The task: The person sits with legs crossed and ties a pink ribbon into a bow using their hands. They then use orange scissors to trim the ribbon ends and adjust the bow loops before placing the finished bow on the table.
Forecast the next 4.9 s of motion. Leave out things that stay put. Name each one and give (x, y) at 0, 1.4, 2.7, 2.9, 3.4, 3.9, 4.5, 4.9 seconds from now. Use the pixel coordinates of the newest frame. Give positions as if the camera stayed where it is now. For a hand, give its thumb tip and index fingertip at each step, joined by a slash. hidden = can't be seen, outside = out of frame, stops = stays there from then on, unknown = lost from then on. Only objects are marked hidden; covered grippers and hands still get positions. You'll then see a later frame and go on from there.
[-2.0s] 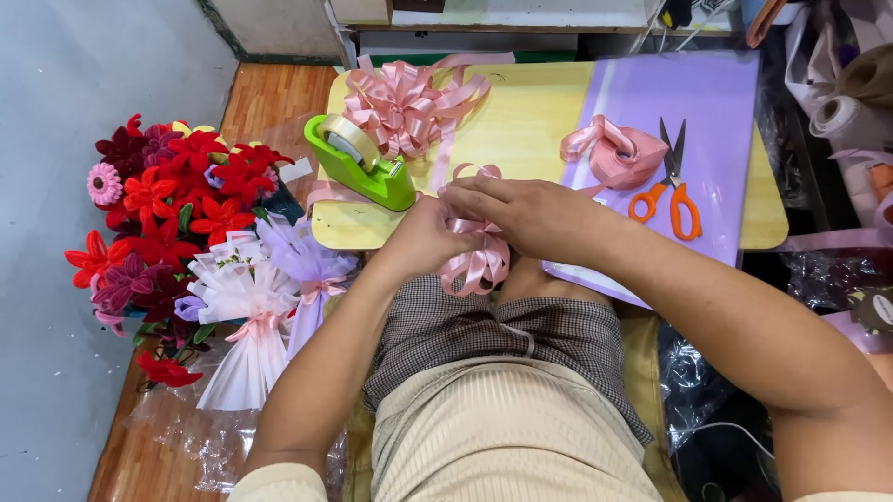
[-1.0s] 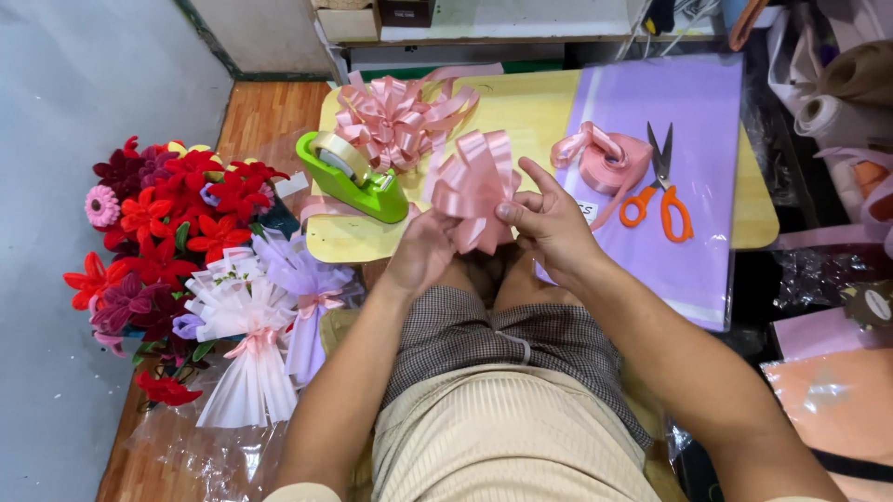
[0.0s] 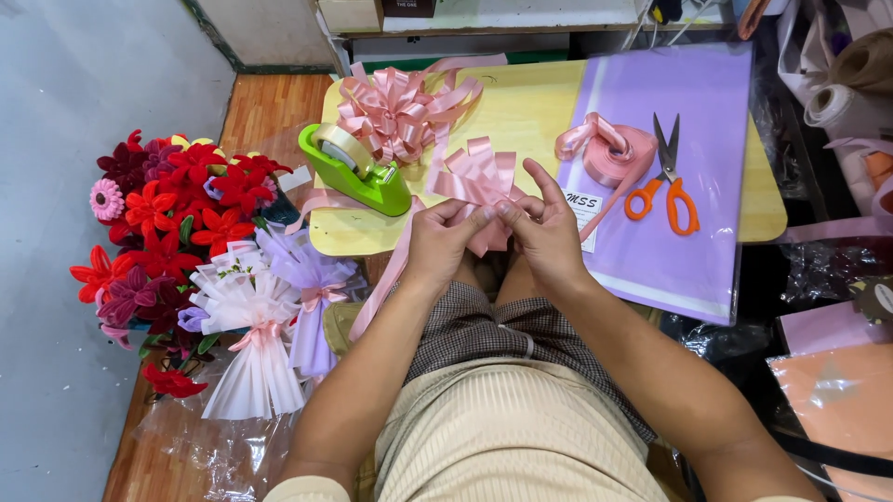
pink ribbon bow: (477, 192) (436, 197) (462, 216) (461, 217) (460, 218) (450, 197) (417, 168) (436, 177)
roll of pink ribbon: (617, 156) (617, 156) (617, 156) (617, 156) (617, 156) (617, 156) (574, 187) (577, 187)
left hand: (493, 208)/(484, 210) (433, 213)/(424, 217) (462, 230)/(453, 243) (465, 228)/(458, 240) (471, 230)/(465, 241) (453, 207)/(450, 218) (429, 175)/(426, 190) (457, 182)/(452, 187)
right hand: (500, 204)/(529, 164) (482, 295)/(476, 239) (501, 246)/(496, 247) (496, 241)/(489, 236) (486, 248)/(485, 248) (482, 274)/(497, 236) (543, 233)/(552, 210) (464, 265)/(490, 217)

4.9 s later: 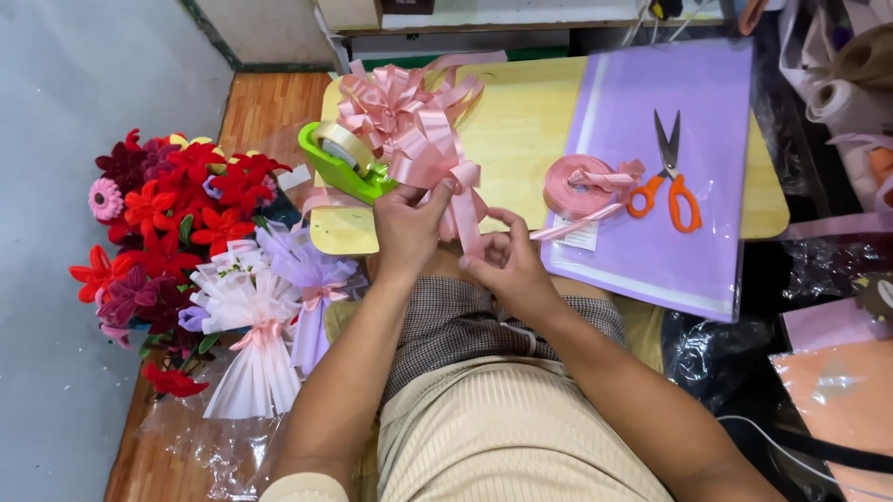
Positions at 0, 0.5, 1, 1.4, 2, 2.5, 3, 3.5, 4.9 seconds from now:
pink ribbon bow: (435, 173) (465, 211) (480, 227) (476, 214) (475, 219) (472, 215) (471, 217) (470, 217) (419, 182)
left hand: (457, 179)/(451, 183) (467, 227)/(463, 224) (485, 237)/(477, 240) (482, 227)/(480, 220) (478, 231)/(475, 237) (479, 228)/(475, 228) (482, 229)/(477, 236) (479, 227)/(474, 236) (423, 202)/(418, 200)
right hand: (464, 262)/(490, 214) (516, 205)/(501, 194) (521, 214)/(519, 207) (509, 232)/(511, 226) (504, 240)/(503, 234) (499, 236)/(498, 235) (494, 236)/(496, 231) (495, 234)/(489, 232) (654, 198)/(685, 194)

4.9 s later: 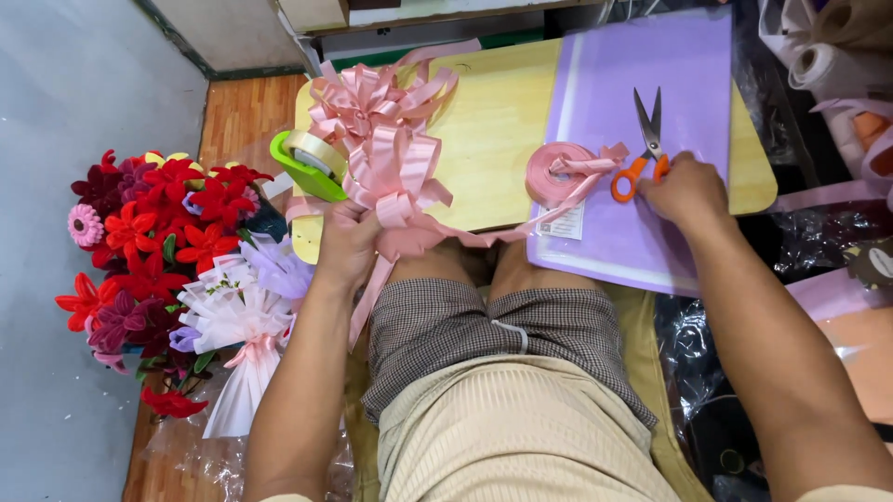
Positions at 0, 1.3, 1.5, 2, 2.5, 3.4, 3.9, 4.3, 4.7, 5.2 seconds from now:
pink ribbon bow: (395, 188) (341, 207) (334, 214) (309, 239) (308, 246) (235, 299) (223, 307) (210, 310) (206, 313) (190, 317)
orange-handled scissors: (650, 151) (469, 296) (454, 292) (439, 299) (433, 304) (354, 290) (343, 286) (346, 286) (354, 287) (360, 285)
left hand: (401, 209)/(396, 207) (344, 233)/(337, 219) (336, 246)/(329, 234) (316, 260)/(309, 249) (319, 269)/(313, 255) (251, 319)/(242, 300) (240, 333)/(232, 317) (237, 336)/(229, 320) (225, 339)/(216, 324) (211, 345)/(203, 337)
right hand: (639, 183)/(671, 176) (467, 379)/(478, 294) (454, 372)/(464, 299) (448, 375)/(456, 298) (444, 366)/(446, 304) (372, 316)/(374, 322) (368, 305)/(370, 320) (373, 307)/(371, 318) (392, 311)/(383, 318) (411, 313)/(391, 316)

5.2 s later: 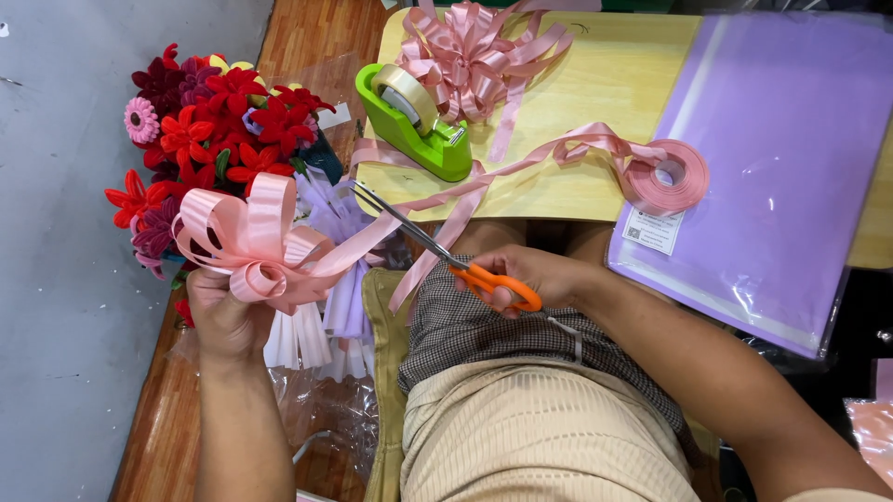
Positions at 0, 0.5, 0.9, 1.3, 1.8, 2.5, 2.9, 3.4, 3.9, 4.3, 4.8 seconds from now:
pink ribbon bow: (255, 248) (271, 262) (255, 264) (261, 268) (248, 269) (281, 331) (384, 302) (428, 339) (434, 307) (357, 157) (386, 166)
orange-handled scissors: (458, 264) (414, 246) (399, 239) (403, 247) (382, 242) (430, 286) (446, 308) (457, 321) (518, 269) (730, 140) (730, 156)
left hand: (272, 281)/(265, 271) (294, 301)/(289, 291) (269, 304)/(265, 285) (273, 302)/(270, 285) (260, 309)/(256, 286) (294, 396)/(284, 331) (383, 329)/(377, 259) (418, 330)/(395, 328) (432, 309)/(442, 280) (335, 171)/(352, 148) (371, 198)/(380, 187)
right hand: (496, 302)/(462, 294) (463, 275)/(432, 279) (454, 271)/(409, 268) (468, 281)/(415, 273) (443, 285)/(405, 273) (491, 350)/(433, 312) (515, 367)/(450, 323) (549, 373)/(447, 347) (583, 364)/(487, 289) (712, 178)/(738, 181) (534, 197)/(525, 159)

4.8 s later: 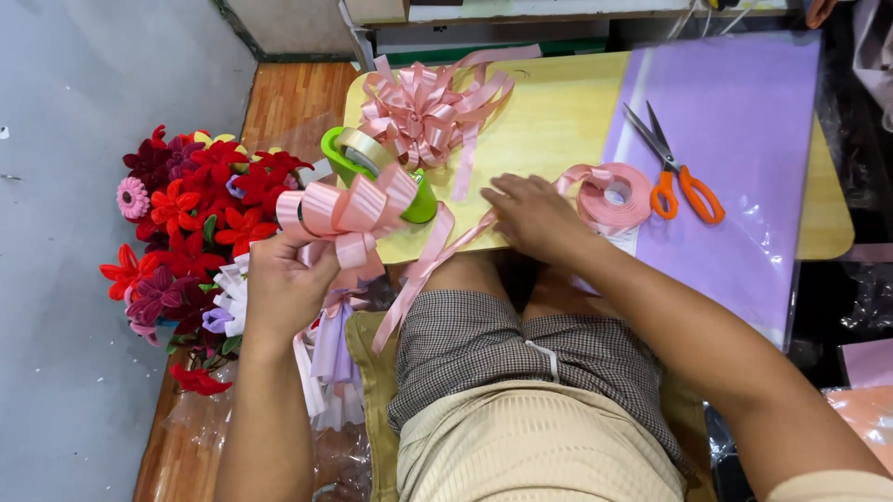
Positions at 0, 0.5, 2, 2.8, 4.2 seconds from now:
pink ribbon bow: (346, 216) (293, 233) (327, 228) (430, 203) (538, 277)
loose pink ribbon strip: (416, 279) (416, 279) (381, 274) (468, 228) (520, 183)
left hand: (335, 247)/(343, 236) (293, 261)/(296, 251) (342, 250)/(336, 239) (435, 205)/(432, 207) (526, 301)/(532, 280)
right hand: (498, 227)/(484, 193) (621, 128)/(633, 114) (434, 277)/(434, 268) (506, 231)/(503, 237) (547, 208)/(544, 199)

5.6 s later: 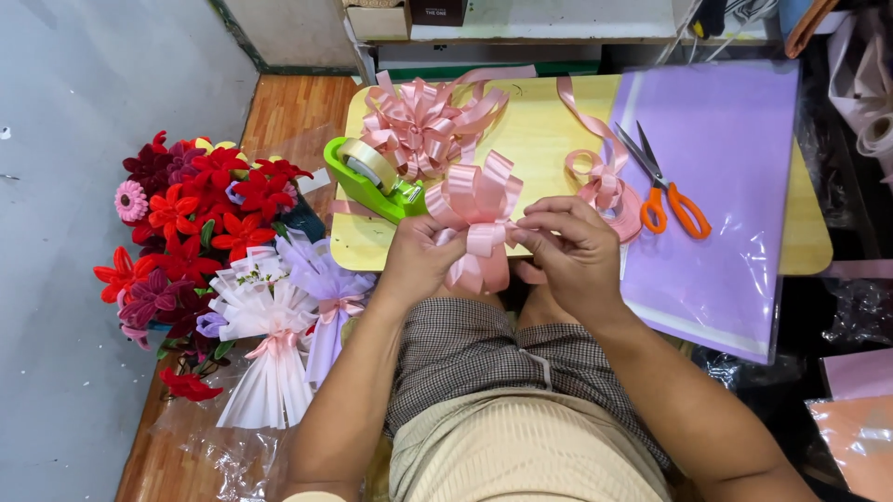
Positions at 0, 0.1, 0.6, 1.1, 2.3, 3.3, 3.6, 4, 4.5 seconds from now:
pink ribbon bow: (477, 223) (480, 224) (490, 224) (504, 231) (541, 232) (568, 279) (543, 263) (478, 203) (479, 205)
loose pink ribbon strip: (519, 234) (519, 266) hidden hidden (522, 204) (539, 143) (518, 113) hidden hidden
left hand: (482, 234)/(489, 222) (485, 232)/(490, 221) (493, 234)/(496, 225) (509, 240)/(504, 233) (509, 241)/(510, 217) (524, 279)/(537, 269) (505, 264)/(521, 251) (463, 205)/(471, 192) (477, 213)/(470, 194)
right hand: (516, 232)/(524, 219) (510, 235)/(518, 220) (512, 253)/(520, 239) (523, 245)/(543, 232) (518, 179)/(519, 179) (555, 15)/(559, 27) (563, 47)/(602, 17) (575, 207)/(568, 209) (511, 254)/(506, 241)

